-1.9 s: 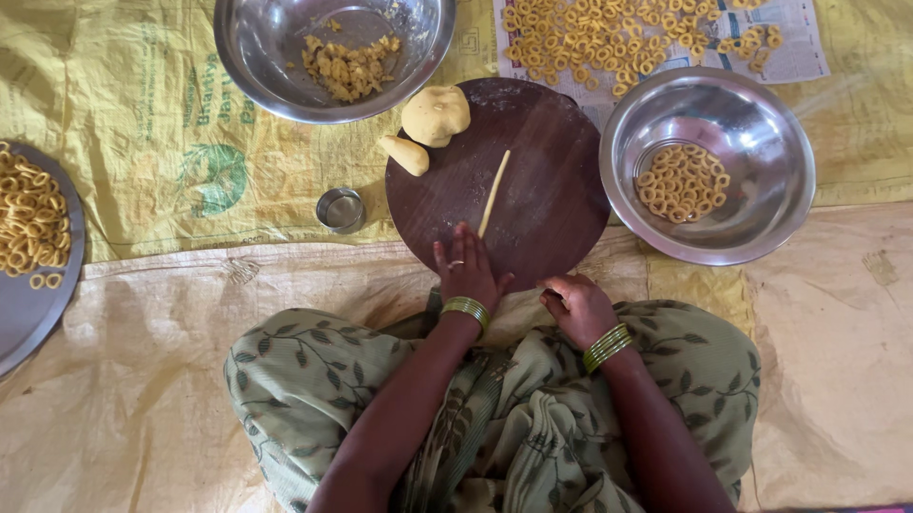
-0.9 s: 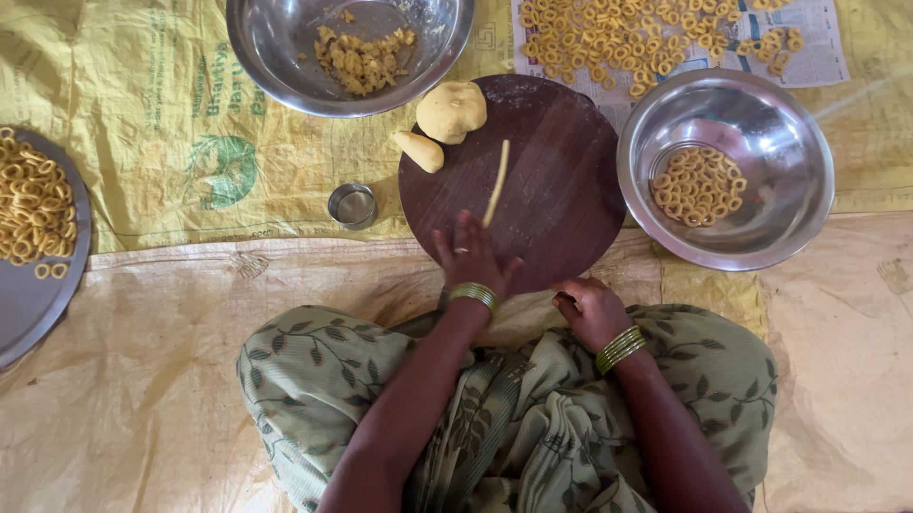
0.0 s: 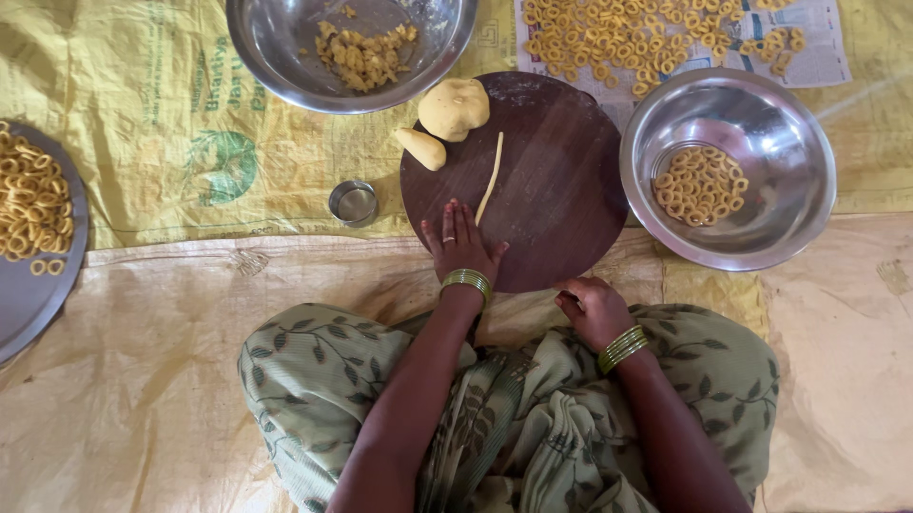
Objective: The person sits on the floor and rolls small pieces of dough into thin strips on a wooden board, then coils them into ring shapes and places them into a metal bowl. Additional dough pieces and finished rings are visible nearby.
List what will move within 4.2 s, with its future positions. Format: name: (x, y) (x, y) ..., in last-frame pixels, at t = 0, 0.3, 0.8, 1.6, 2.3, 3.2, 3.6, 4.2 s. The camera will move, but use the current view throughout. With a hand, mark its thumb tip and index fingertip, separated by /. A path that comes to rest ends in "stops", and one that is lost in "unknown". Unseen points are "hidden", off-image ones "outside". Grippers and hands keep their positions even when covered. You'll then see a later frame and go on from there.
long thin dough strip: (492, 181) (516, 181) (530, 176) (503, 175) (522, 176) (522, 173) (489, 174) (533, 214)
left hand: (508, 241)/(468, 202) (537, 259)/(510, 219) (538, 242)/(515, 204) (517, 242)/(486, 201) (547, 254)/(515, 209) (549, 253)/(521, 211) (503, 223)/(468, 191) (473, 218)/(467, 187)

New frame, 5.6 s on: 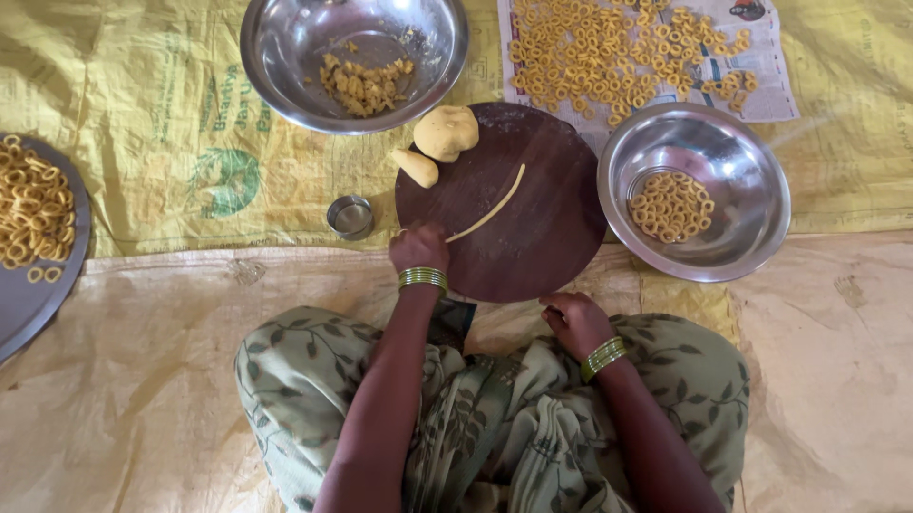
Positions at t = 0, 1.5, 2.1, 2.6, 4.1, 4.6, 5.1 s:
long thin dough strip: (492, 212) (528, 207) (512, 217) stops
small dough ring piece: hidden (482, 241) (508, 281) (527, 275) (514, 267) (510, 273) (509, 274)
left hand: (439, 235)/(439, 234) (480, 234)/(478, 226) (503, 274)/(500, 249) (506, 274)/(529, 300) (502, 256)/(506, 254) (504, 259)/(497, 234) (502, 265)/(497, 225)
right hand: (546, 315)/(545, 302) (533, 256)/(519, 233) (527, 280)/(514, 266) (523, 278)/(524, 259) (532, 270)/(526, 263) (521, 279)/(517, 267) (522, 281)/(521, 261)

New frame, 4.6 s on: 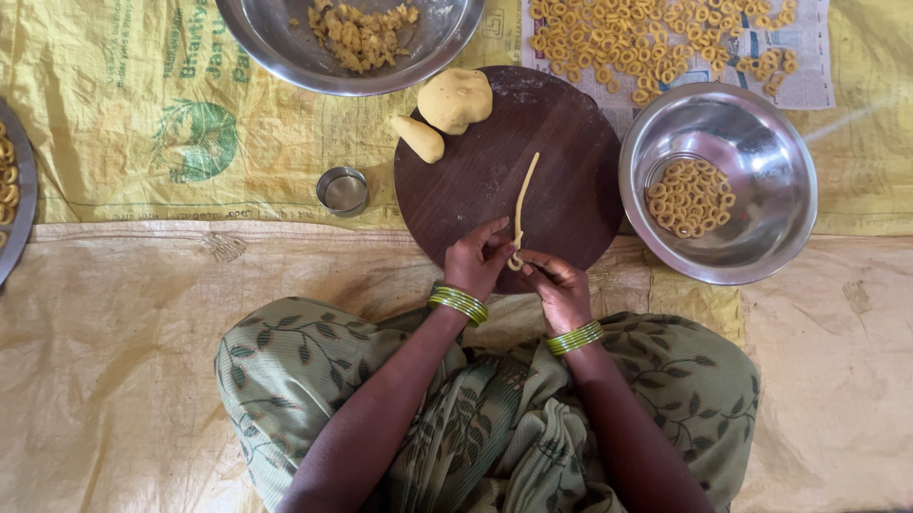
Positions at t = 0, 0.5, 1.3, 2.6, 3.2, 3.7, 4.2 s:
left hand: (511, 247)/(505, 218) (508, 253)/(506, 209) (507, 267)/(498, 206) (497, 242)/(469, 207) (499, 245)/(477, 224) (501, 246)/(483, 226) (513, 259)/(487, 230)
right hand: (527, 268)/(523, 254) (526, 269)/(527, 248) (533, 266)/(529, 240) (540, 256)/(534, 240) (536, 247)/(546, 237) (522, 258)/(521, 242) (526, 263)/(523, 239)

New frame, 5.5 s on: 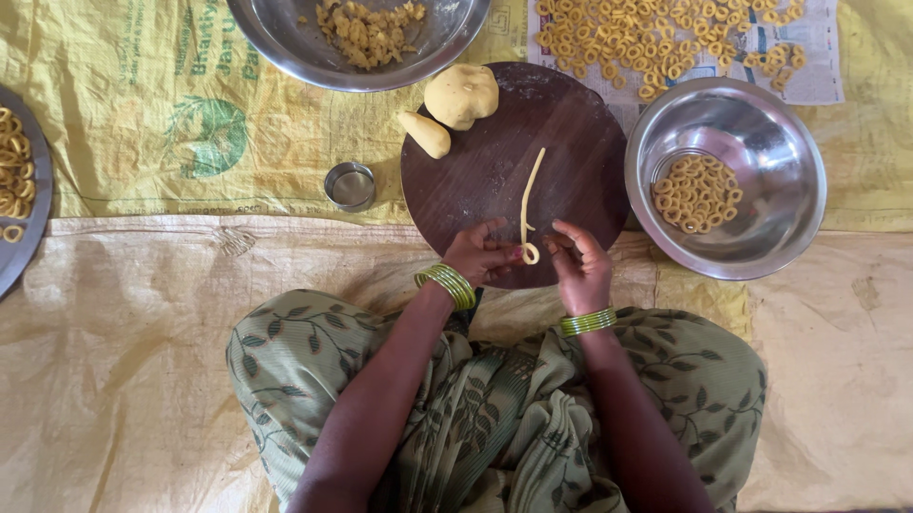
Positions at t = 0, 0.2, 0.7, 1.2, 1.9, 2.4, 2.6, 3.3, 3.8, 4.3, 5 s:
left hand: (517, 250)/(501, 223) (517, 250)/(508, 227) (513, 249)/(480, 212) (517, 257)/(483, 202) (508, 259)/(495, 195) (513, 262)/(501, 198) (513, 267)/(504, 201) (514, 261)/(488, 214) (513, 259)/(497, 198) (510, 259)/(490, 203) (508, 255)/(480, 217)
right hand: (550, 246)/(557, 224) (556, 246)/(559, 224) (536, 253)/(534, 235) (527, 259)/(523, 246) (522, 262)/(524, 245) (525, 266)/(523, 252) (519, 269)/(519, 252) (528, 257)/(527, 243) (524, 265)/(522, 246) (530, 260)/(527, 247) (530, 255)/(524, 247)

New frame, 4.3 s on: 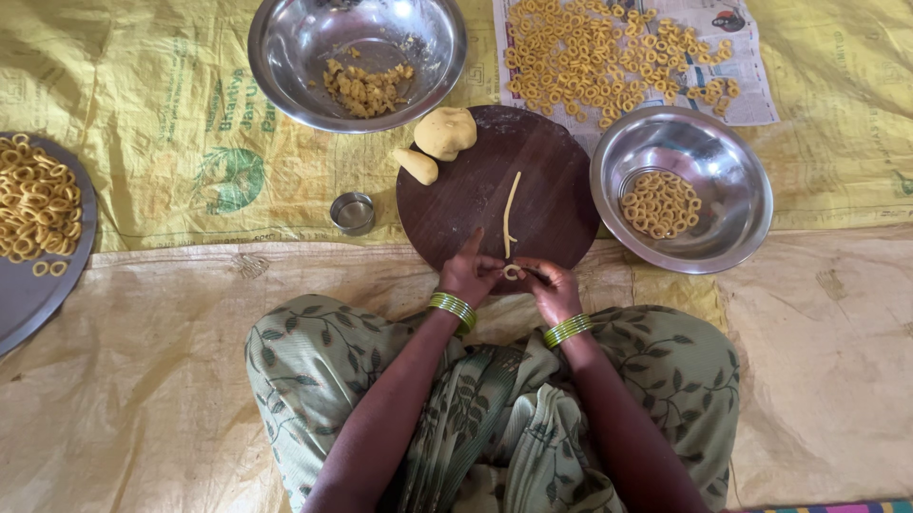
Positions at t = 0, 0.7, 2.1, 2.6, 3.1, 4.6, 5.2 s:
small dough ring piece: (512, 272) (509, 272) (499, 271) (498, 274) (504, 280) (505, 273) (553, 238)
left hand: (500, 273)/(478, 224) (498, 271)/(471, 241) (492, 271)/(475, 245) (490, 274)/(468, 243) (497, 274)/(471, 243) (500, 266)/(477, 229) (497, 265)/(489, 242)
right hand: (519, 274)/(515, 262) (518, 269)/(512, 263) (524, 277)/(518, 258) (518, 273)/(514, 257) (511, 278)/(509, 270) (513, 278)/(508, 266) (559, 246)/(560, 232)

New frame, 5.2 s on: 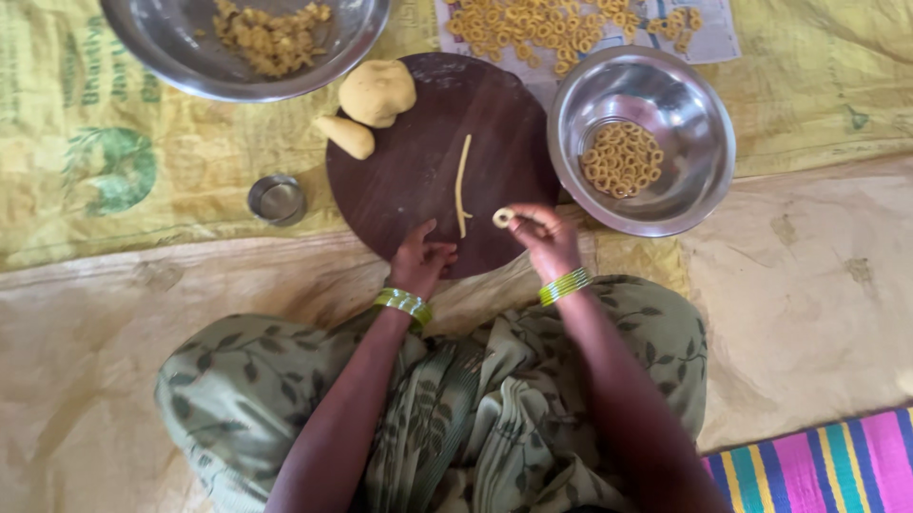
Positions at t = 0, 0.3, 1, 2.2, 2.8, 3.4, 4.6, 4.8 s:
small dough ring piece: (504, 217) (606, 164) hidden hidden hidden hidden hidden hidden
left hand: (446, 250)/(434, 223) (451, 254)/(446, 227) (459, 248)/(451, 223) (427, 230)/(425, 209) (458, 239)/(460, 209) (468, 239)/(471, 228) (370, 157)/(360, 116) (365, 164)/(358, 124)
right hand: (511, 225)/(512, 209) (610, 170)/(614, 158) (608, 151)/(594, 140) (467, 221)/(466, 208) (479, 230)/(472, 227) (500, 255)/(483, 247) (482, 252)/(472, 246) (477, 255)/(468, 248)

